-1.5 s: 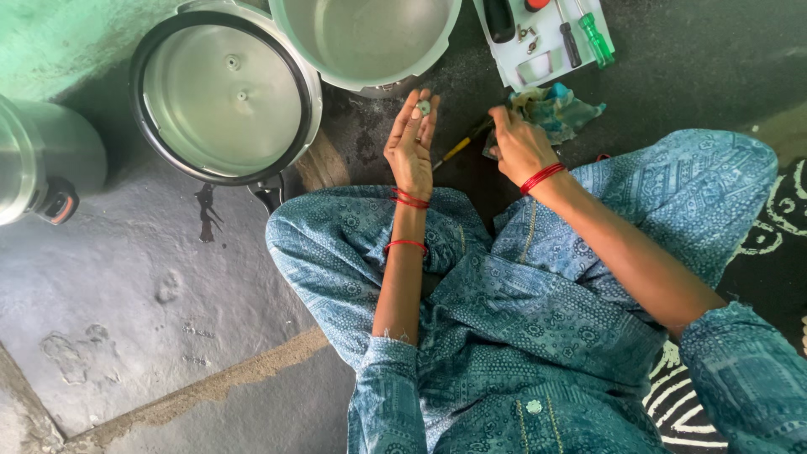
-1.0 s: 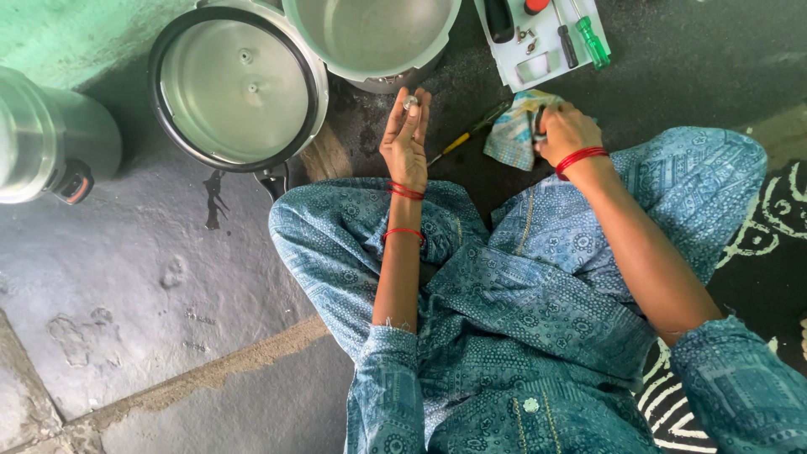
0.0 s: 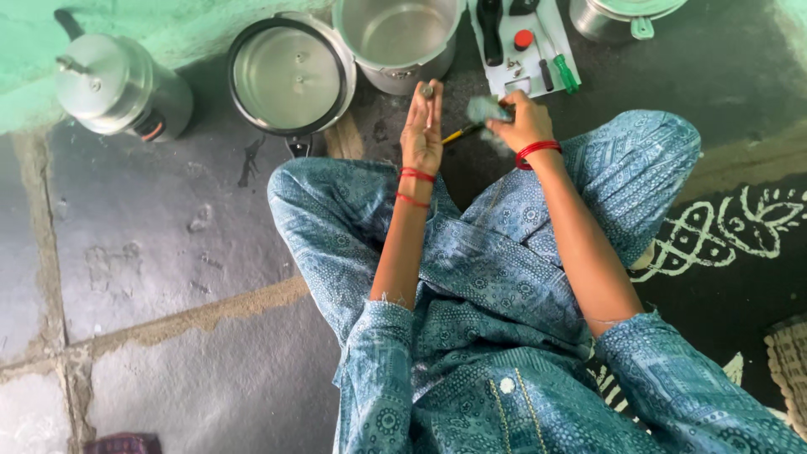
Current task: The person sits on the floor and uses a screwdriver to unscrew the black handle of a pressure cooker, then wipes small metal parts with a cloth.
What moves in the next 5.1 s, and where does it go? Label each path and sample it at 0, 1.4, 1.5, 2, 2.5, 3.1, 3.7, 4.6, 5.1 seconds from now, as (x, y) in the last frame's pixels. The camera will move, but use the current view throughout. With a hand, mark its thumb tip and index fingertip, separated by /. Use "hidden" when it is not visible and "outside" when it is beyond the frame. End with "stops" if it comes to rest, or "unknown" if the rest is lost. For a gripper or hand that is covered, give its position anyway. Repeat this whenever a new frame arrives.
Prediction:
small cylindrical metal cooker weight: (426, 91) (410, 77) (413, 77) (421, 82) (419, 84) (425, 90) (422, 90) (416, 78) (425, 82)
blue and white checked cloth: (489, 113) (407, 75) (409, 76) (407, 78) (424, 73) (419, 86) (428, 96) (411, 73) (440, 82)
left hand: (421, 103)/(422, 84) (410, 83)/(407, 66) (409, 84)/(409, 69) (409, 85)/(422, 77) (407, 85)/(419, 82) (414, 94)/(422, 89) (410, 94)/(420, 89) (419, 96)/(427, 81) (416, 87)/(422, 67)
right hand: (489, 120)/(505, 103) (405, 54)/(414, 60) (408, 54)/(416, 62) (408, 67)/(410, 56) (424, 59)/(430, 53) (418, 67)/(430, 72) (425, 85)/(433, 77) (408, 58)/(413, 54) (441, 62)/(445, 59)

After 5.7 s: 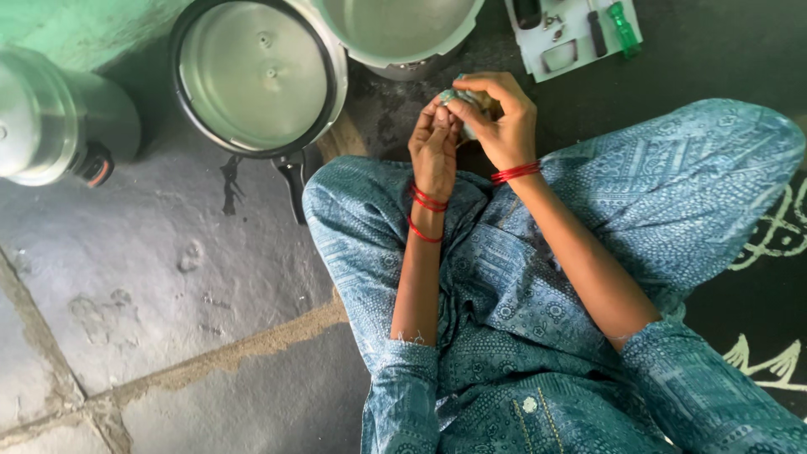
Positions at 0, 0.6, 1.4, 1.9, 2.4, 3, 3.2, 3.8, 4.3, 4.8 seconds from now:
small cylindrical metal cooker weight: (448, 98) (460, 105) (470, 103) (463, 99) (457, 99) (445, 108) (442, 109) hidden hidden hidden
blue and white checked cloth: (468, 111) (478, 122) (471, 118) (475, 115) (476, 115) (491, 109) (486, 115) (468, 117) (474, 112) (468, 115)
left hand: (440, 112)/(444, 97) (450, 109)/(458, 86) (469, 114)/(461, 87) (461, 114)/(459, 90) (453, 110)/(456, 86) (432, 113)/(437, 84) (426, 112)/(433, 82) (443, 115)/(449, 92) (413, 116)/(440, 94) (420, 128)/(434, 86)
right hand: (455, 103)/(463, 85) (484, 91)/(485, 87) (478, 100)/(490, 92) (483, 104)/(489, 92) (476, 95)/(487, 89) (476, 122)/(484, 97) (478, 109)/(487, 103) (438, 116)/(451, 104) (430, 139)/(436, 128) (416, 150)/(424, 129)

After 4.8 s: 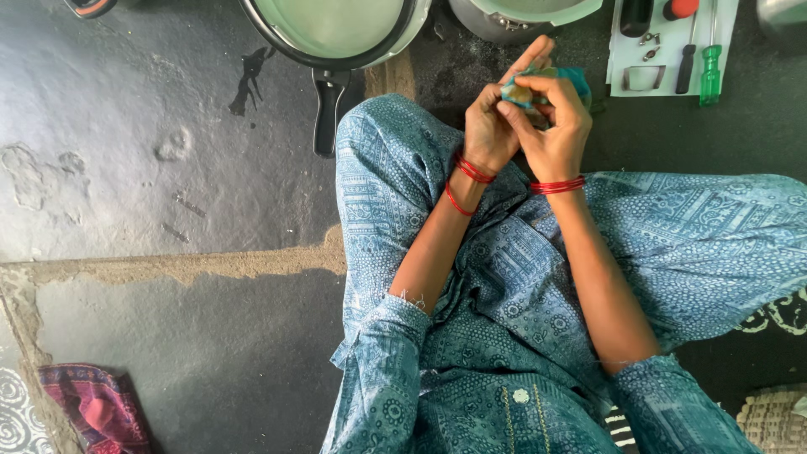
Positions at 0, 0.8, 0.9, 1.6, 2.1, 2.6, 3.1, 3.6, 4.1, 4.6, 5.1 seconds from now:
small cylindrical metal cooker weight: hidden (504, 106) (501, 104) (511, 83) (514, 77) (513, 75) (511, 76) (510, 81) (511, 79) (503, 86) (495, 93)
blue and white checked cloth: (546, 92) (548, 93) (542, 96) (549, 103) (549, 103) (549, 103) (549, 103) (549, 103) (559, 92) (529, 80) (533, 86)
left hand: (505, 84)/(540, 45) (492, 66)/(534, 52) (487, 62)/(531, 53) (483, 55)/(532, 47) (487, 45)/(542, 33) (473, 37)/(543, 24) (467, 39)/(541, 22) (473, 44)/(536, 39) (486, 47)/(537, 26) (513, 83)/(524, 22) (502, 57)/(536, 29)
right hand: (503, 105)/(523, 85) (509, 103)/(537, 92) (521, 141)/(532, 135) (389, 407)/(381, 416) (373, 407)/(366, 410) (389, 413)/(384, 410) (398, 380)/(393, 372) (535, 161)/(534, 158) (569, 73)/(576, 72) (517, 82)/(530, 72) (502, 102)/(506, 74)

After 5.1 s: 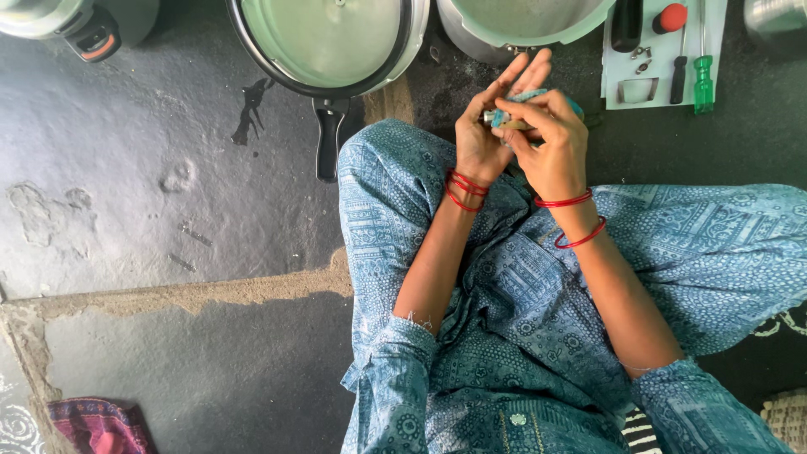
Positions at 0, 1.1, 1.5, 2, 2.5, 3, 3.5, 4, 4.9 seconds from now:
small cylindrical metal cooker weight: (488, 117) (559, 89) (589, 77) hidden hidden hidden (537, 83) (499, 117) (512, 109)
blue and white checked cloth: (527, 113) (570, 95) (606, 99) (623, 70) (619, 51) (623, 88) (567, 93) (520, 155) (534, 137)
left hand: (493, 82)/(525, 55) (546, 54)/(590, 46) (584, 56)/(622, 45) (575, 41)/(619, 13) (565, 40)/(611, 7) (564, 66)/(589, 5) (536, 77)/(566, 32) (500, 115)/(502, 100) (518, 116)/(512, 95)
right hand: (497, 129)/(499, 102) (556, 111)/(560, 88) (600, 90)/(610, 73) (613, 75)/(623, 56) (584, 79)/(596, 72) (575, 93)/(589, 66) (549, 100)/(568, 73) (521, 136)/(524, 116) (543, 99)/(540, 92)

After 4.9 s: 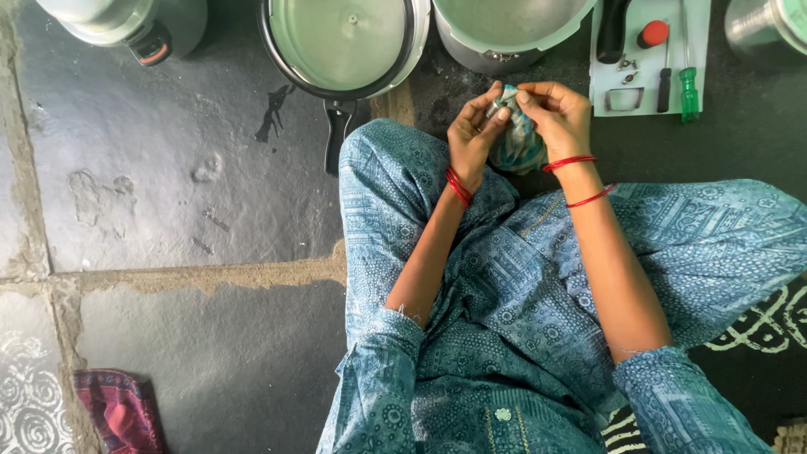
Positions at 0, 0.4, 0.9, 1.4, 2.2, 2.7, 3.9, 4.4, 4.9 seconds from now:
small cylindrical metal cooker weight: (497, 108) (482, 95) (478, 61) (484, 90) hidden hidden (469, 136) hidden hidden
blue and white checked cloth: (514, 131) (525, 137) (515, 128) (522, 149) (530, 135) (532, 166) (512, 162) (496, 144) (495, 156)
open aluminium pressure cooker pot: (511, 20) (511, 20) outside outside (473, 8) hidden hidden hidden hidden
left hand: (502, 114)/(497, 96) (469, 92)/(474, 69) (462, 58)/(468, 34) (463, 88)/(476, 67) (513, 126)/(503, 98) (514, 193)/(524, 188) (459, 137)/(478, 126) (477, 142)/(484, 128) (474, 142)/(484, 136)
right hand: (521, 96)/(519, 90) (532, 91)/(544, 63) (518, 64)/(545, 16) (524, 159)/(528, 150) (632, 45)/(620, 39) (549, 140)/(545, 127) (513, 153)/(528, 148) (506, 126)/(509, 127) (493, 141)/(507, 137)

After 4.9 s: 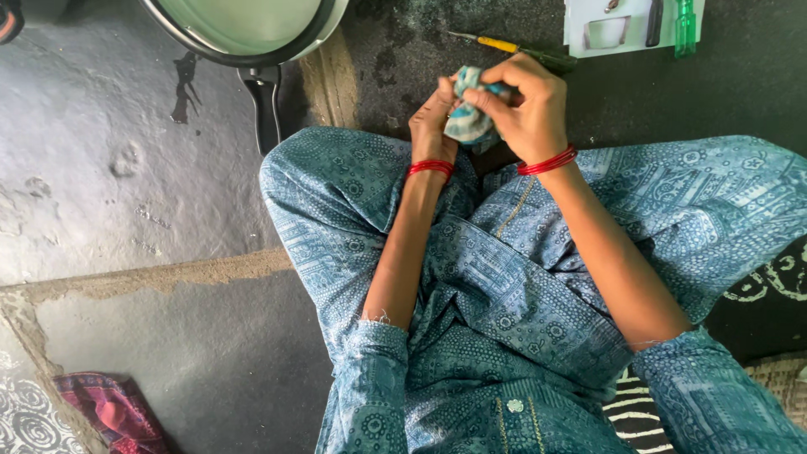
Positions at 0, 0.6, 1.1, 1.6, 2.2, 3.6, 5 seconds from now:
blue and white checked cloth: (473, 110) (475, 114) (491, 97) (482, 104) (496, 109) (480, 121) (479, 110)
left hand: (446, 85)/(458, 75) (454, 92)/(455, 72) (445, 85)/(454, 66) (470, 95)/(463, 70) (469, 93)/(457, 66) (460, 87)/(447, 59) (477, 99)/(465, 72)
right hand: (470, 90)/(486, 82) (474, 97)/(491, 96) (496, 78)/(513, 61) (479, 83)/(486, 83) (505, 73)/(514, 73) (471, 104)/(482, 94) (478, 70)/(482, 68)

